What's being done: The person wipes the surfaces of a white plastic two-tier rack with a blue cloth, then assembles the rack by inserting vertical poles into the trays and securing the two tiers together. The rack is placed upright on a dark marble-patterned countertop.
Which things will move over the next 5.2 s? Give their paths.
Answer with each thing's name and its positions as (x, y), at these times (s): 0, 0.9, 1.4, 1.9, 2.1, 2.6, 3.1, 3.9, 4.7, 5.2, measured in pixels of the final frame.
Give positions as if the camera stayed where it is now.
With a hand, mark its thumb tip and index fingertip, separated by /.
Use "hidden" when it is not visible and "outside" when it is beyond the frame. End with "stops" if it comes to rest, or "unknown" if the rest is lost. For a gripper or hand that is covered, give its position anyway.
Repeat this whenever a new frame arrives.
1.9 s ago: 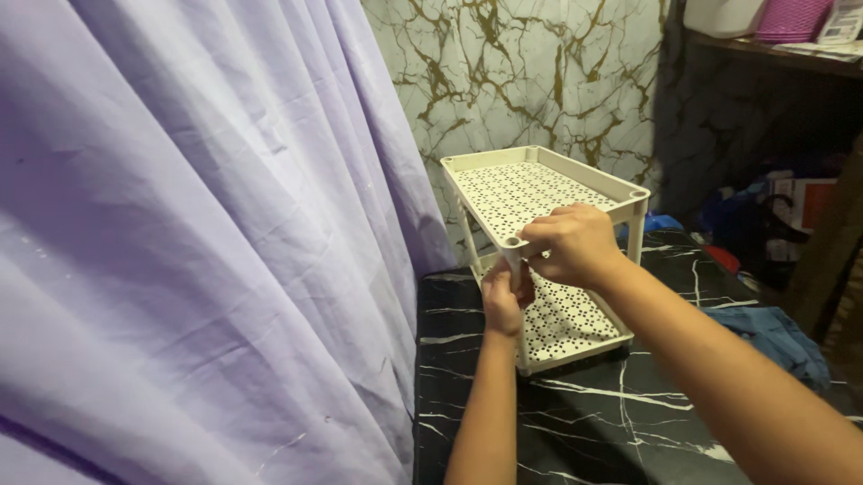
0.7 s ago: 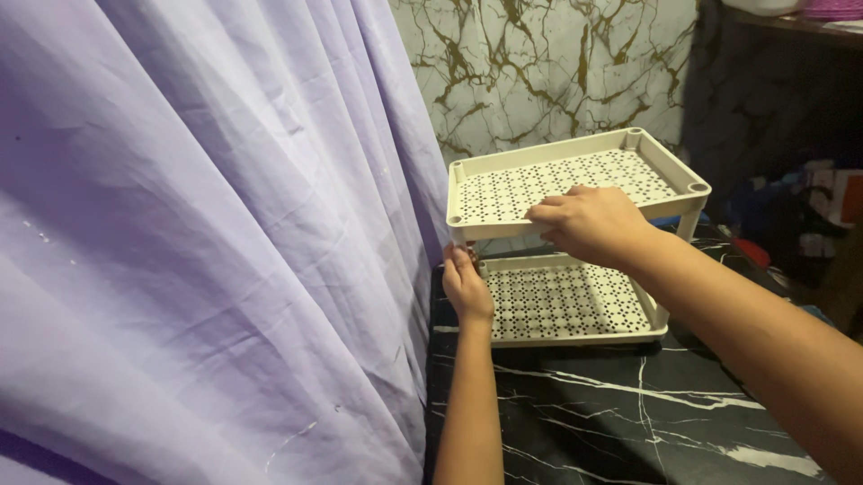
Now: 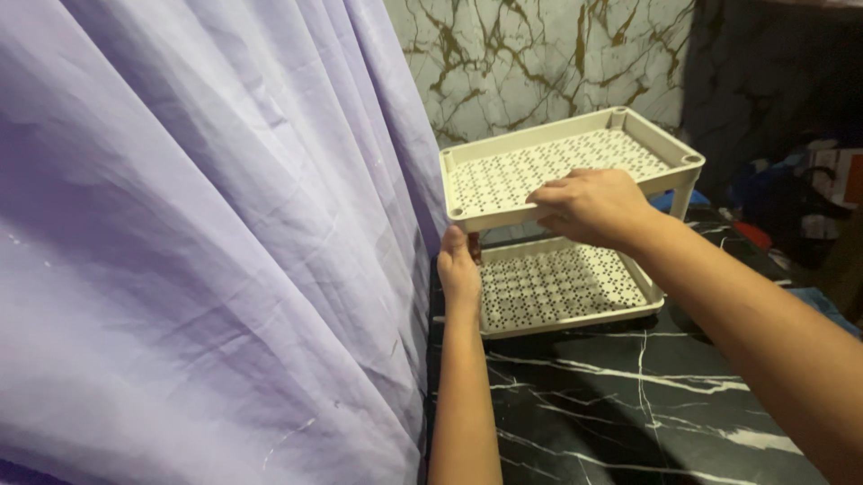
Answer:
white plastic two-tier rack: (564, 222) (583, 218) (582, 222) (582, 215) (582, 218) (583, 220) (583, 219) (584, 218) (587, 219) (557, 225)
left hand: (453, 228)/(474, 230) (484, 240)/(499, 238) (496, 248)/(495, 231) (491, 233)/(494, 224) (502, 231)/(497, 229) (512, 247)/(509, 246) (518, 235)/(473, 231) (506, 229)/(500, 216) (507, 248)/(506, 243) (457, 236)/(451, 223)
right hand: (543, 223)/(535, 203) (518, 223)/(519, 220) (515, 223)/(517, 217) (516, 226)/(518, 214) (515, 223)/(519, 214) (516, 221)/(519, 215) (518, 222)/(520, 214) (518, 221)/(520, 213) (519, 219)/(522, 214) (534, 225)/(523, 220)

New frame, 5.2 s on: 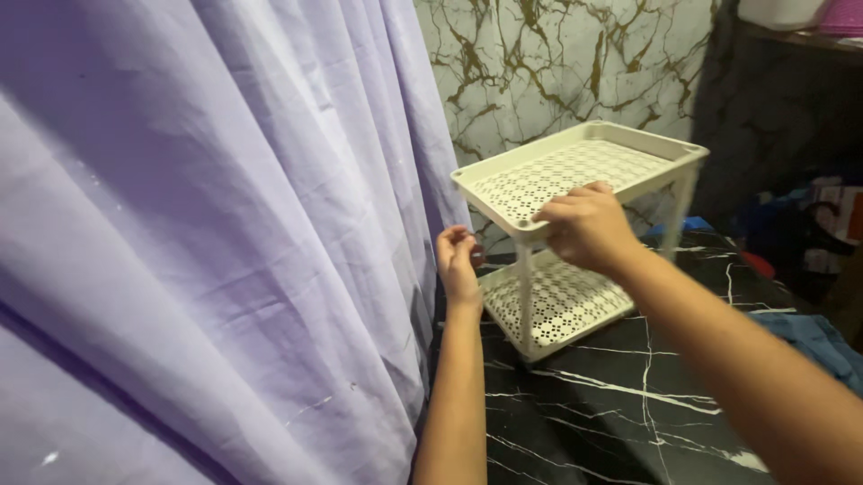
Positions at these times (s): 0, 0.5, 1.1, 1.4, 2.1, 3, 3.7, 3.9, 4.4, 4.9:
white plastic two-tier rack: (572, 232) (576, 241) (577, 240) (558, 250) (559, 247) (596, 240) (600, 244) stops
left hand: (470, 237)/(465, 224) (448, 226)/(446, 209) (480, 224)/(473, 207) (450, 224)/(447, 212) (445, 240)/(431, 227) (481, 236)/(500, 246) (466, 236)/(508, 239) (466, 237)/(507, 248) (474, 231)/(509, 255) (488, 218)/(501, 253)
right hand: (549, 231)/(539, 225) (622, 196)/(616, 207) (539, 251)/(542, 216) (571, 208)/(595, 229) (567, 234)/(566, 226) (539, 246)/(530, 217) (554, 214)/(538, 205) (556, 217)/(529, 205) (557, 227)/(534, 219) (555, 227)/(537, 223)

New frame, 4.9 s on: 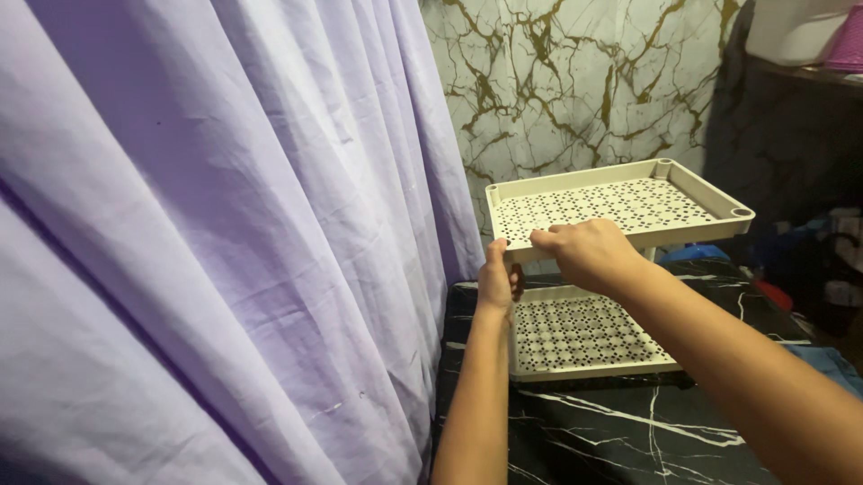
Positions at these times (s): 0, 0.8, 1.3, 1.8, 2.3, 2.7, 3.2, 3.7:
white plastic two-tier rack: (604, 267) (585, 269) (560, 271) (570, 270) stops
left hand: (497, 238)/(510, 272) (475, 255)/(474, 242) (463, 254)/(479, 255) (486, 255)/(497, 253) (491, 255)/(514, 269) (482, 256)/(519, 274) (493, 243)/(514, 268) (497, 243)/(513, 265)
right hand: (561, 248)/(544, 243) (629, 265)/(616, 254) (628, 221)/(599, 225) (537, 276)/(534, 242) (566, 249)/(564, 241) (566, 252)/(567, 241) (562, 253)/(555, 247) (562, 254)/(559, 249)

